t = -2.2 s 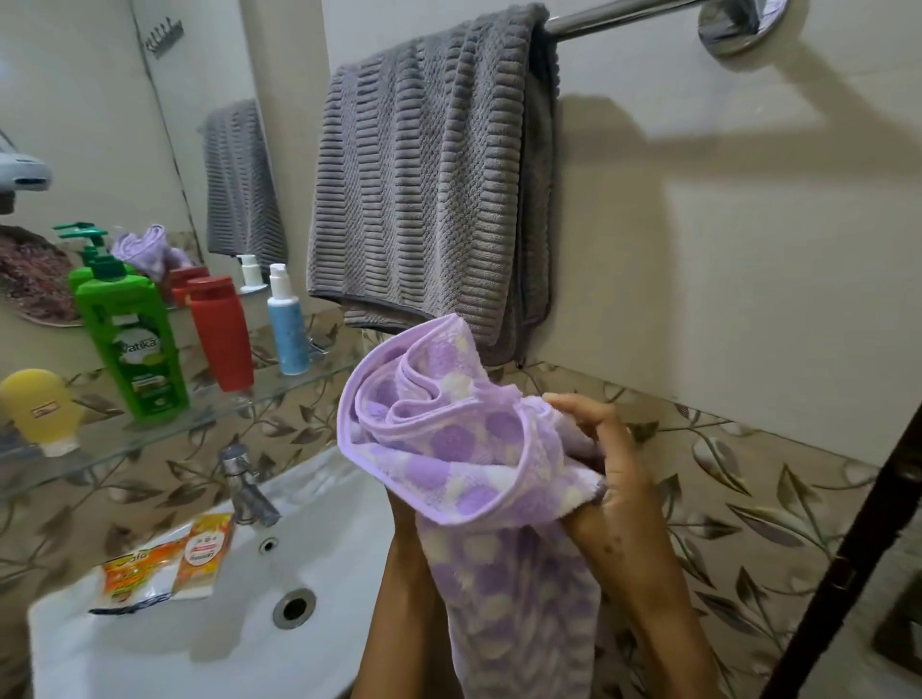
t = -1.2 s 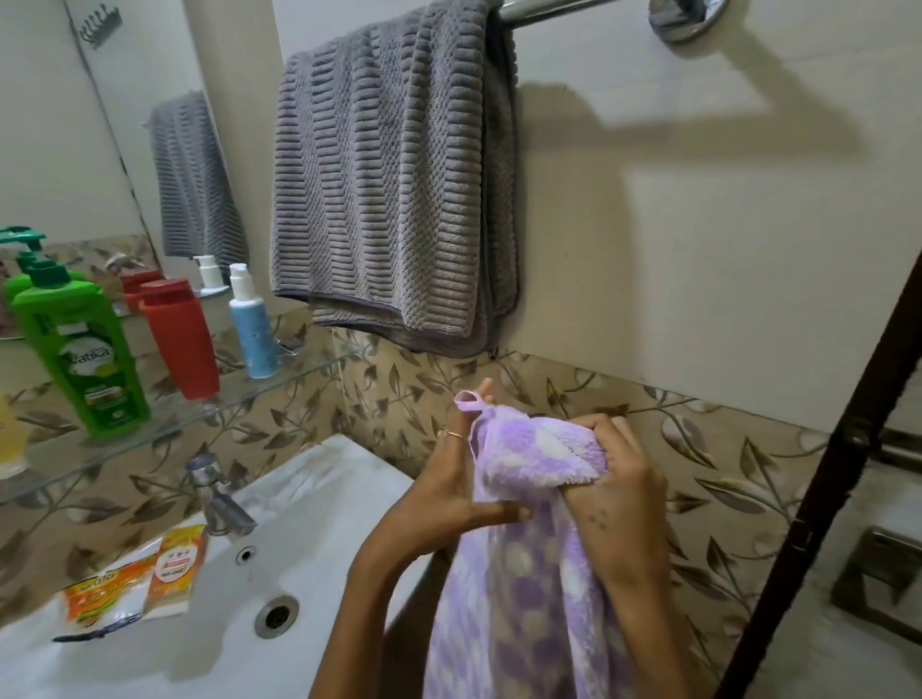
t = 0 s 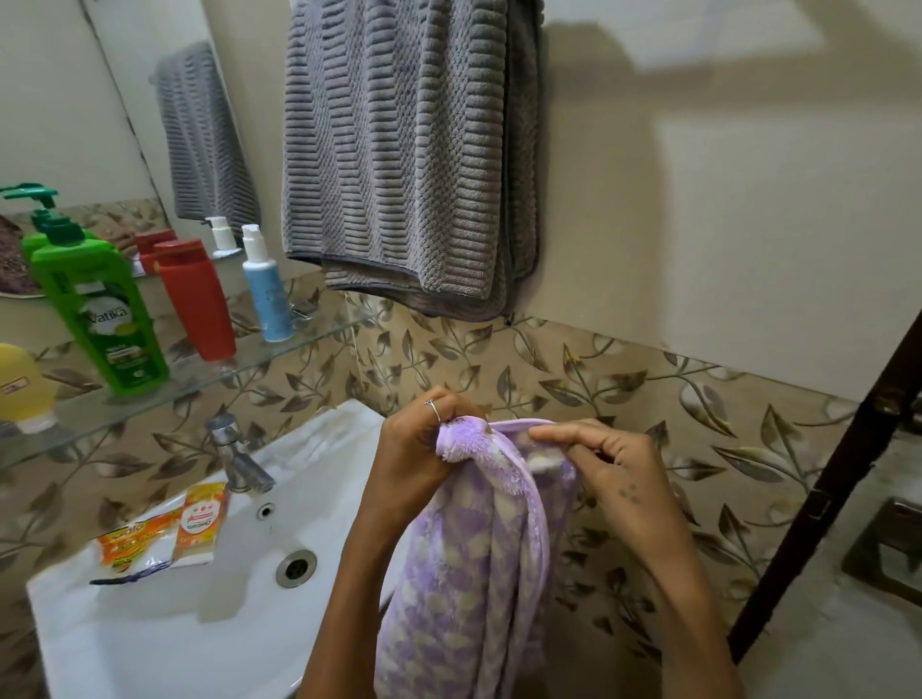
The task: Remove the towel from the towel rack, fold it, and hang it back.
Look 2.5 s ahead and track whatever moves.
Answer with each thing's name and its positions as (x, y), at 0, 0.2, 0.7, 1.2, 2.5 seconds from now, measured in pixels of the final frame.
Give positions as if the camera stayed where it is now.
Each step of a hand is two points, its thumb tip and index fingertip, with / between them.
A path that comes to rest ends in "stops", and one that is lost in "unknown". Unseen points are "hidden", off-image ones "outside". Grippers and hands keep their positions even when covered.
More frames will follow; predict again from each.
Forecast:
purple and white dotted towel: (475, 551) (505, 548) (501, 561) (500, 571) (547, 552)
left hand: (481, 434)/(488, 421) (462, 440)/(469, 428) (504, 440)/(502, 424) (484, 473)/(501, 465) (404, 496)/(400, 490)
right hand: (559, 443)/(527, 429) (574, 425)/(544, 411) (533, 462)/(513, 429) (574, 446)/(555, 455) (622, 443)/(618, 430)

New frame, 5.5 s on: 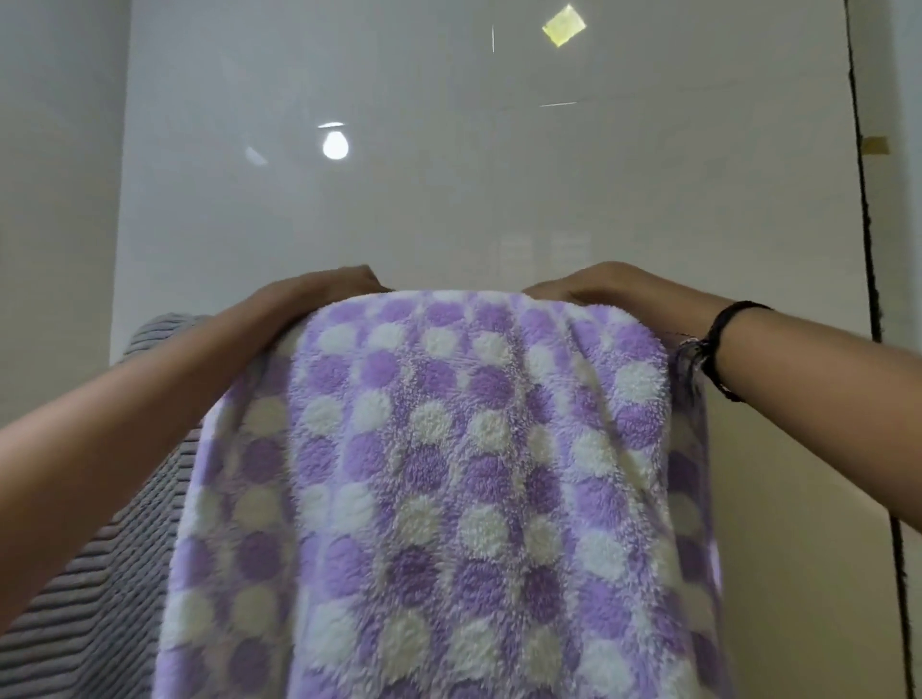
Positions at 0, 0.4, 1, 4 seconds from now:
purple and white dotted towel: hidden hidden (465, 513) (496, 513)

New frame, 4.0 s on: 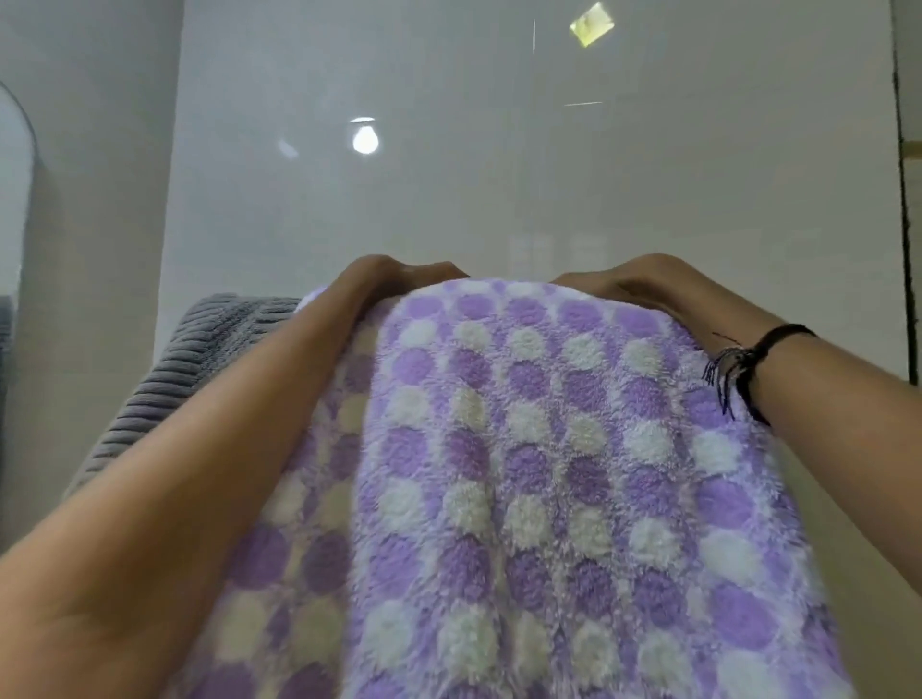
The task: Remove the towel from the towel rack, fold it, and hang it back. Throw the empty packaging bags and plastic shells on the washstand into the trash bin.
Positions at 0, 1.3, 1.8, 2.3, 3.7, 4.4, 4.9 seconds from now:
purple and white dotted towel: (526, 497) (539, 492) (483, 507) (483, 507) hidden hidden hidden
left hand: (464, 291)/(448, 300) (430, 566)/(405, 481) outside unknown
right hand: (553, 290)/(557, 300) (432, 534)/(448, 436) outside unknown

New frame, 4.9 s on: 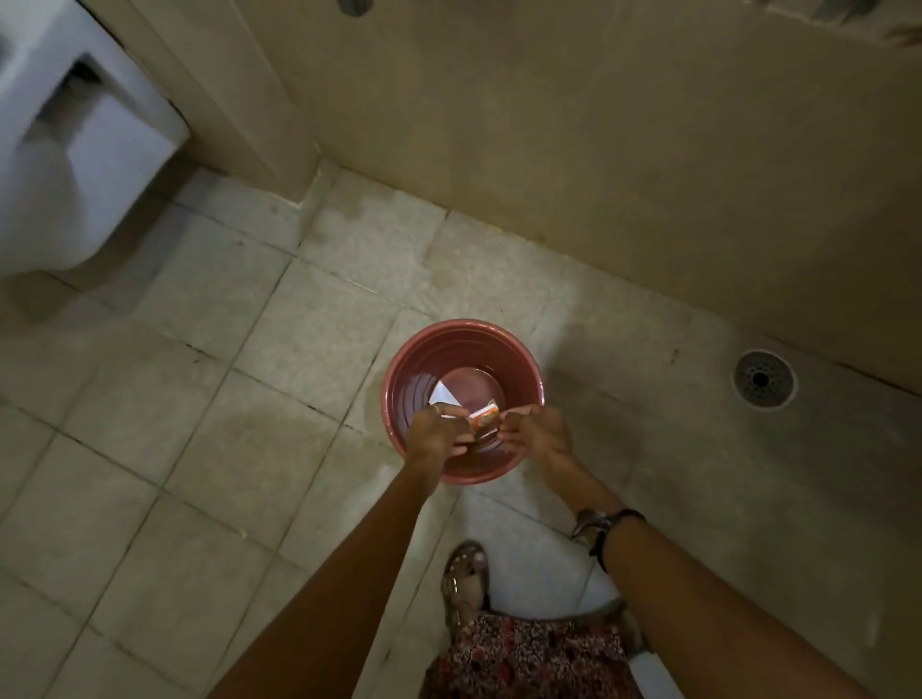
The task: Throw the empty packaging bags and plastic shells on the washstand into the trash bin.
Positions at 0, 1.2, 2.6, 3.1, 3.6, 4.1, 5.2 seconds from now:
orange and clear plastic bag: hidden hidden (479, 410) (475, 389) stops

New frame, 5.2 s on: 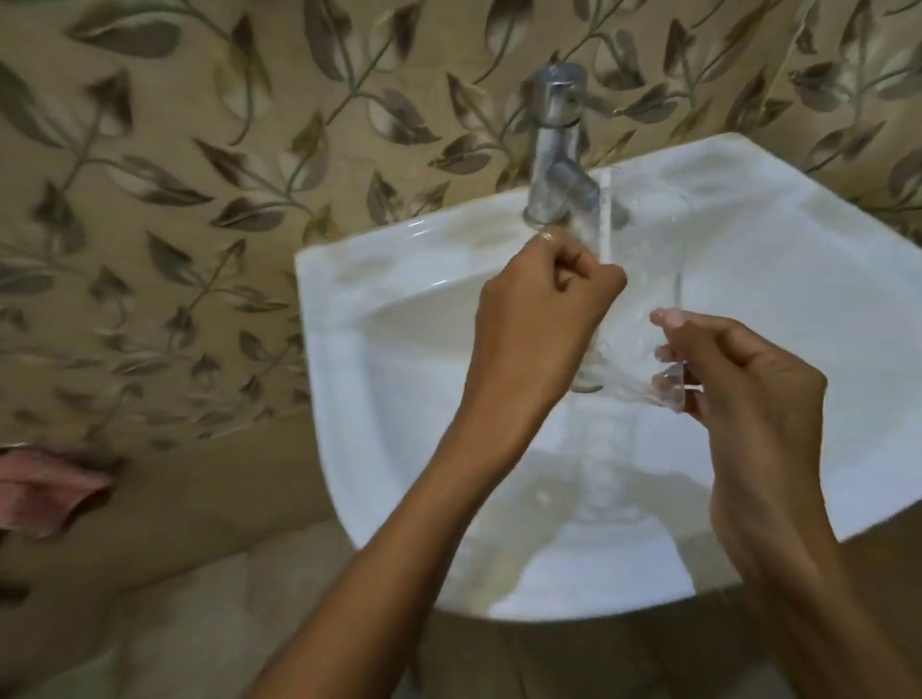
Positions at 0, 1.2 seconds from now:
clear plastic shell: (634, 295) outside
left hand: (612, 266)/(603, 284) outside
right hand: (675, 310)/(657, 315) outside

